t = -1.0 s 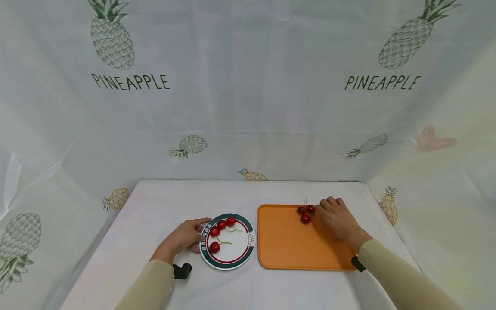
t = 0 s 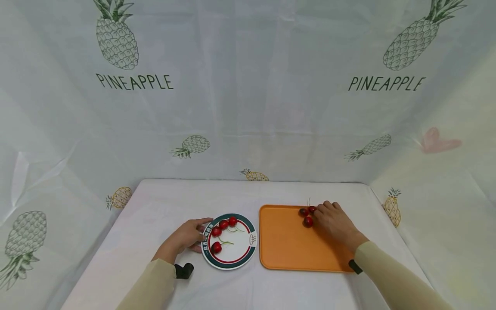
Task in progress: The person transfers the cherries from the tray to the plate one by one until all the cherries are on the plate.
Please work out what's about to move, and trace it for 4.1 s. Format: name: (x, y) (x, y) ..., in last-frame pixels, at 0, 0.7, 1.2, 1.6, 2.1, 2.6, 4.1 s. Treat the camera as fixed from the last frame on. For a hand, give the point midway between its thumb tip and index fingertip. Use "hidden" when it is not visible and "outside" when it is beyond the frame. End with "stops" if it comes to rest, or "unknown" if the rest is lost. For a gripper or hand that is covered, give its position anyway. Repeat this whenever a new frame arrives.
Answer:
red cherry: (308, 221) (295, 217) (281, 215) (260, 216) (233, 234) (222, 253) (220, 252)
right hand: (324, 221) (312, 219) (298, 219) (276, 220) (250, 237) (239, 252) (263, 225)

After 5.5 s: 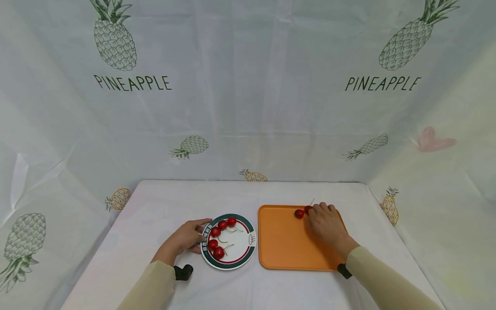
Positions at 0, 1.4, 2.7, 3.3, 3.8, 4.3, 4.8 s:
red cherry: (299, 214) (294, 215) (243, 240) (229, 254) (227, 256) stops
right hand: (318, 221) (312, 219) (260, 236) (245, 248) (241, 251) (240, 250) (247, 238)

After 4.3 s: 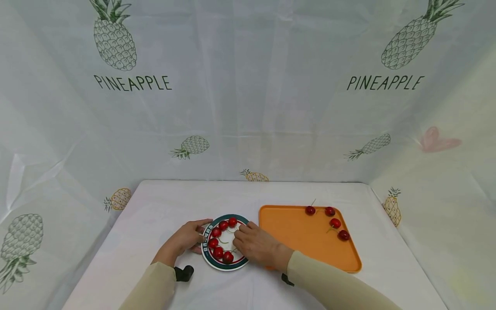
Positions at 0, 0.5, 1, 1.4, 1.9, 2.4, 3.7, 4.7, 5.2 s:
red cherry: (310, 210) (310, 210) (310, 210) (310, 210) (310, 210) (310, 210) (307, 211) (272, 215) (246, 226)
right hand: (241, 251) (248, 239) (279, 220) (306, 212) (325, 209) (324, 204) (322, 207) (284, 218) (258, 230)

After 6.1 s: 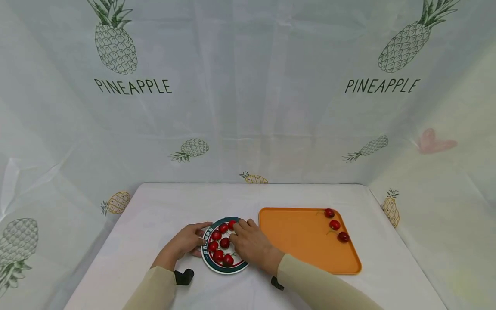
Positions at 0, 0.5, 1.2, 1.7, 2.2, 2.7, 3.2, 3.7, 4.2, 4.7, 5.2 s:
red cherry: (334, 225) (334, 225) (334, 225) (334, 225) (334, 225) (333, 222) (334, 222) (322, 225) (310, 221) (289, 216) (266, 219)
right hand: (235, 247) (234, 247) (268, 234) (313, 226) (340, 234) (339, 239) (338, 234) (339, 234) (328, 228) (305, 225) (280, 226)

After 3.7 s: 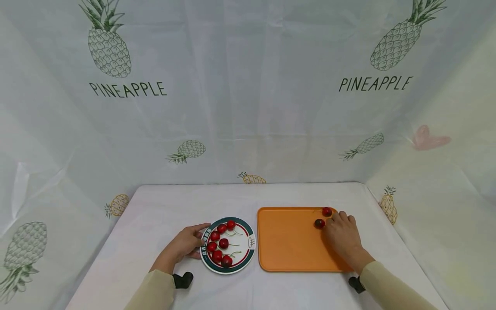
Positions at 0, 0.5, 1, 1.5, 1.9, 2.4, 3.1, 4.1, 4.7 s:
red cherry: (319, 224) (307, 220) (286, 216) (263, 219) (240, 228) (232, 236) stops
right hand: (336, 232) (326, 227) (302, 224) (277, 226) (253, 234) (246, 241) (242, 240) (290, 228) (338, 247)

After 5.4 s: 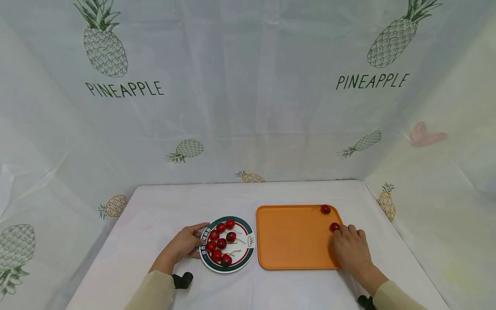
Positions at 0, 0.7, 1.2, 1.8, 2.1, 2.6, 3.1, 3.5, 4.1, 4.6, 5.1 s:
red cherry: (335, 227) (324, 228) (305, 219) (272, 213) (255, 216) (240, 224) (238, 225) stops
right hand: (343, 244) (341, 239) (324, 229) (288, 224) (268, 227) (251, 237) (247, 237) (243, 238) (263, 226) (300, 216) (317, 214)

